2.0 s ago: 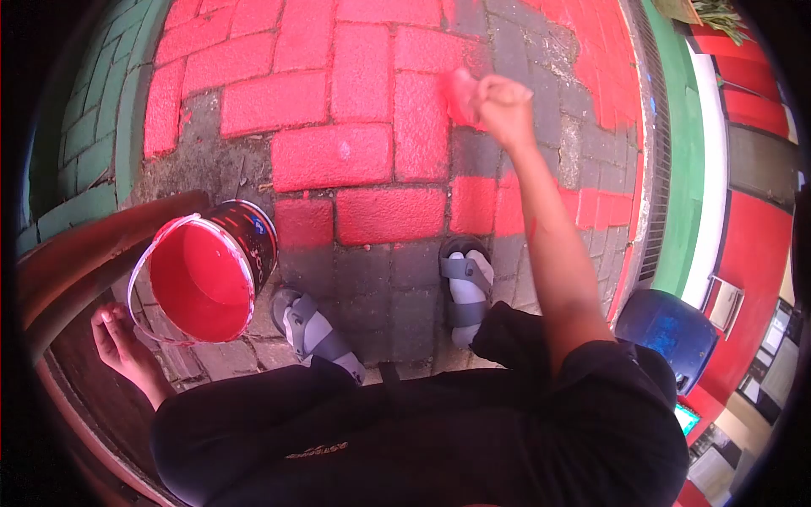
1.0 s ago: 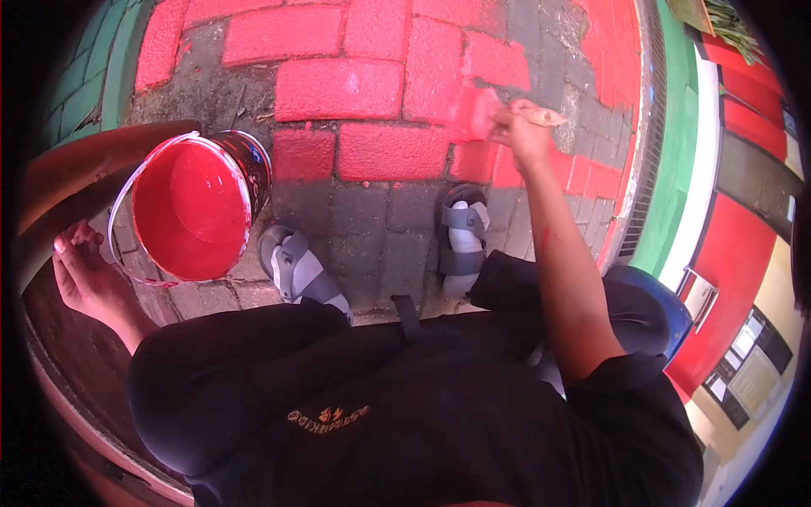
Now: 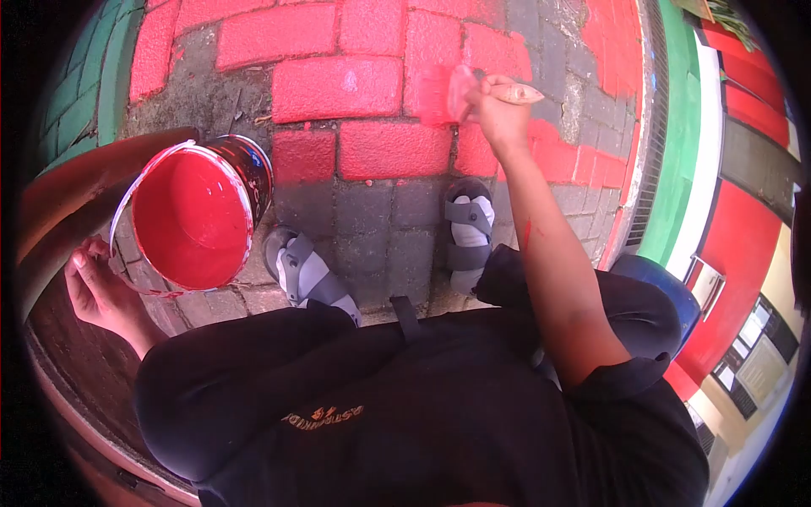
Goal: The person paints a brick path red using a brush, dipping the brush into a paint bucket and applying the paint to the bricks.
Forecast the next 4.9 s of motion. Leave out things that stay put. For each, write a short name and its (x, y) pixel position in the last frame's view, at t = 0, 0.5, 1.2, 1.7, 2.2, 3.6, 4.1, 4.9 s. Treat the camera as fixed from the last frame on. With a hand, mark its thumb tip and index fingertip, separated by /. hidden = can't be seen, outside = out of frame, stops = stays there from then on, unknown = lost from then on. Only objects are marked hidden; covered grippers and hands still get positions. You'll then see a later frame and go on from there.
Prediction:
paintbrush with wooden handle: (471, 94) (450, 85) (511, 92) (520, 13) outside (552, 63) (555, 48) (508, 113)
left hand: (77, 259)/(85, 243) (79, 260)/(88, 245) (76, 264)/(85, 252) (79, 267)/(90, 257) (63, 279)/(68, 264) (505, 200)/(504, 186) (506, 200)/(506, 188) (492, 212)/(493, 202)
right hand: (467, 86)/(488, 92) (445, 87)/(463, 88) (509, 88)/(508, 95) (518, 12)/(526, 19) outside (553, 60)/(560, 64) (558, 53)/(566, 59) (526, 123)/(533, 128)

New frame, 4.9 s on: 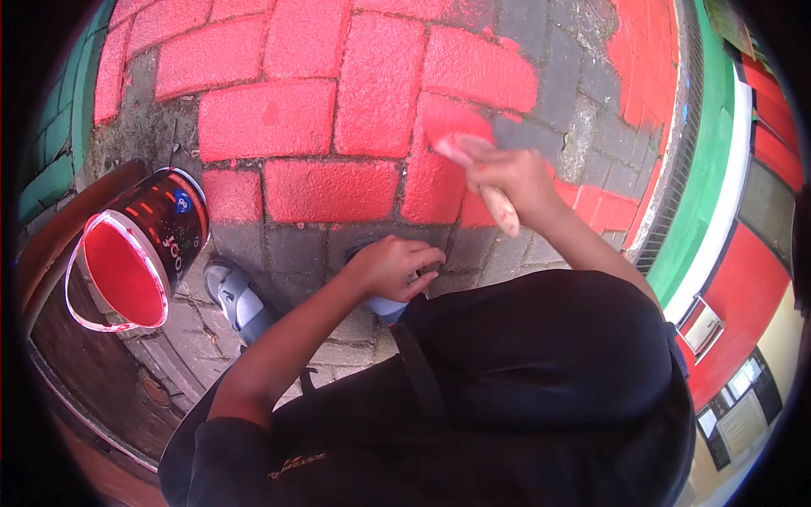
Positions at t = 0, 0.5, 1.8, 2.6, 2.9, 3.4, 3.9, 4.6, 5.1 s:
paintbrush with wooden handle: (469, 156) (483, 130) (469, 142) (471, 195) (480, 123) (509, 88) (507, 70) outside (532, 82)
right hand: (493, 171)/(500, 179) (489, 140)/(504, 147) (477, 154)/(501, 147) (484, 206)/(500, 211) (489, 148)/(491, 145) (520, 95)/(524, 107) (507, 80)/(520, 91) outside (536, 98)/(560, 100)

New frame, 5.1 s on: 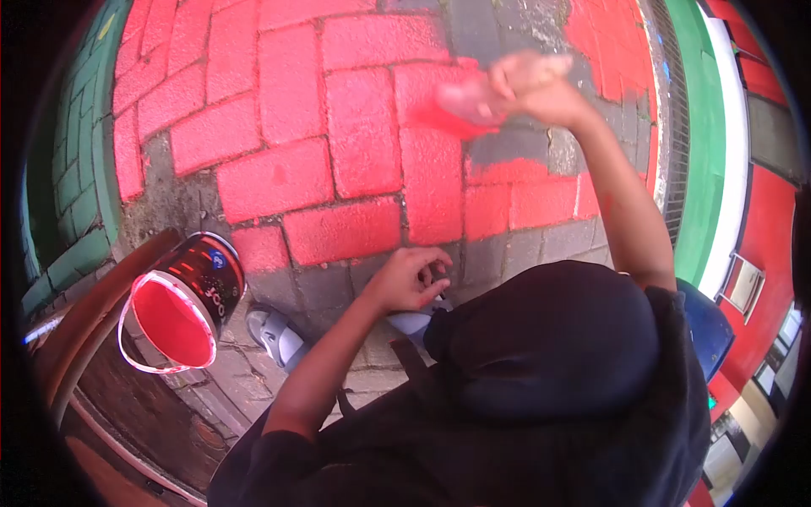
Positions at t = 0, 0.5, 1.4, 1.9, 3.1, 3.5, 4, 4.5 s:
paintbrush with wooden handle: (479, 96) (506, 146) (143, 322) (166, 340) (458, 43) (455, 17) outside (401, 5)
left hand: (444, 283)/(447, 263) (440, 288)/(447, 270) (166, 419)/(160, 412) (119, 423)/(116, 426) outside/(184, 492) (194, 464)/(175, 452) (171, 410)/(148, 386) (195, 418)/(178, 396)
right hand: (487, 109)/(509, 104) (524, 147)/(537, 145) (153, 329)/(162, 335) (168, 337)/(171, 339) (474, 37)/(484, 33) (469, 9)/(489, 10) outside (417, 13)/(420, 5)

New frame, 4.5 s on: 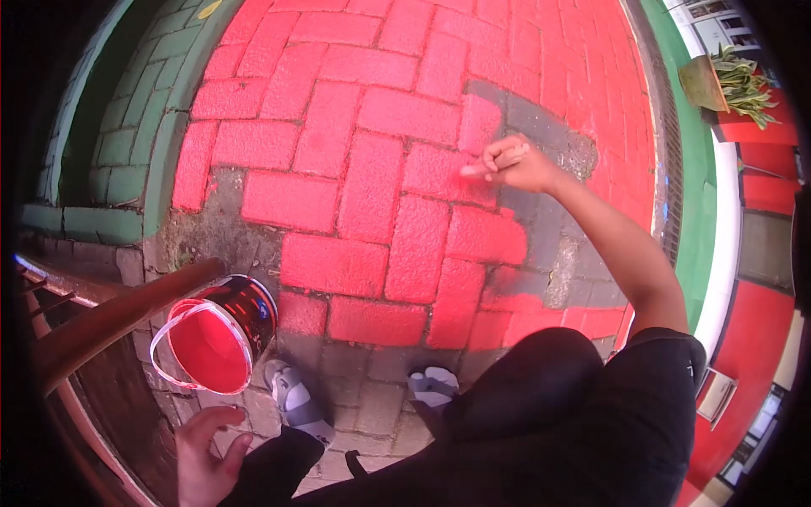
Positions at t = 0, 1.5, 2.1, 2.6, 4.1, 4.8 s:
paintbrush with wooden handle: (482, 167) (485, 86) (495, 111) (499, 115) (482, 210) (507, 168)
left hand: (246, 443)/(237, 422) (374, 362)/(316, 349) unknown
right hand: (491, 178)/(496, 173) (485, 87)/(499, 90) (487, 103)/(501, 111) (498, 110)/(503, 109) (490, 227)/(490, 224) (509, 182)/(521, 190)

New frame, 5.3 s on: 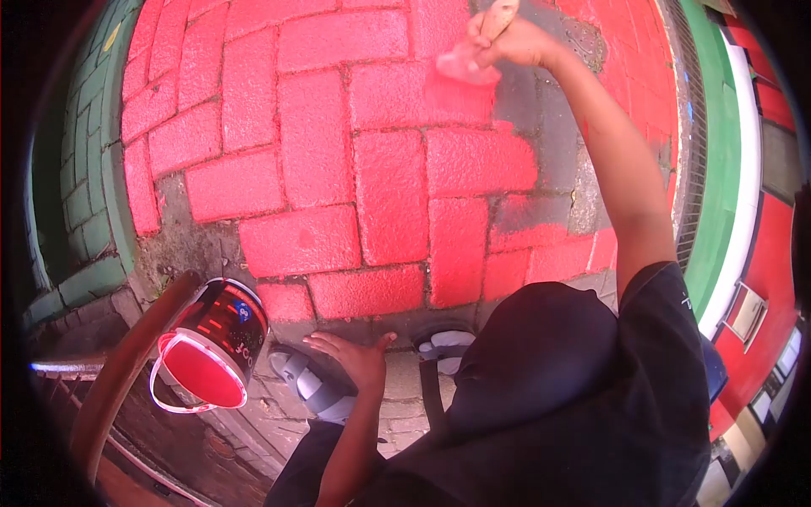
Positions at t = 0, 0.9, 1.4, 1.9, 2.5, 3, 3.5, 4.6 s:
paintbrush with wooden handle: (471, 57) (463, 91) (450, 21) outside outside outside outside (606, 89)
right hand: (473, 64)/(495, 52) (479, 96)/(498, 98) (456, 22)/(485, 19) outside outside outside outside (609, 79)/(624, 89)

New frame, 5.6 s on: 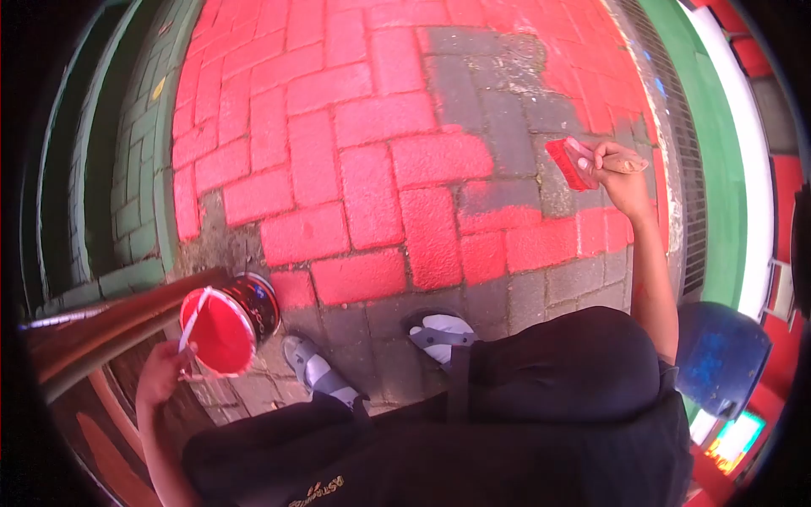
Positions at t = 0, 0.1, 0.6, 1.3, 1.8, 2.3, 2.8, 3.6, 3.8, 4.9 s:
paintbrush with wooden handle: (587, 162) (595, 169) (616, 171) (675, 271) (634, 405) (640, 506) hidden hidden hidden (645, 147)
bucket of red paint: (228, 323) (227, 327) (326, 244) (612, 152) (602, 158) stops
left hand: (193, 345)/(192, 364) (193, 343)/(191, 363) (320, 274)/(297, 282) (675, 102)/(672, 111) (657, 158)/(649, 157) (639, 153)/(620, 155) (519, 353)/(477, 357) (710, 437)/(695, 455) (704, 466)/(692, 470) (600, 264)/(588, 264)
right hand: (584, 162)/(602, 170) (591, 166)/(610, 177) (614, 167)/(629, 182) (686, 264)/(689, 280) (644, 400)/(643, 411) (639, 506)/(638, 506) unknown

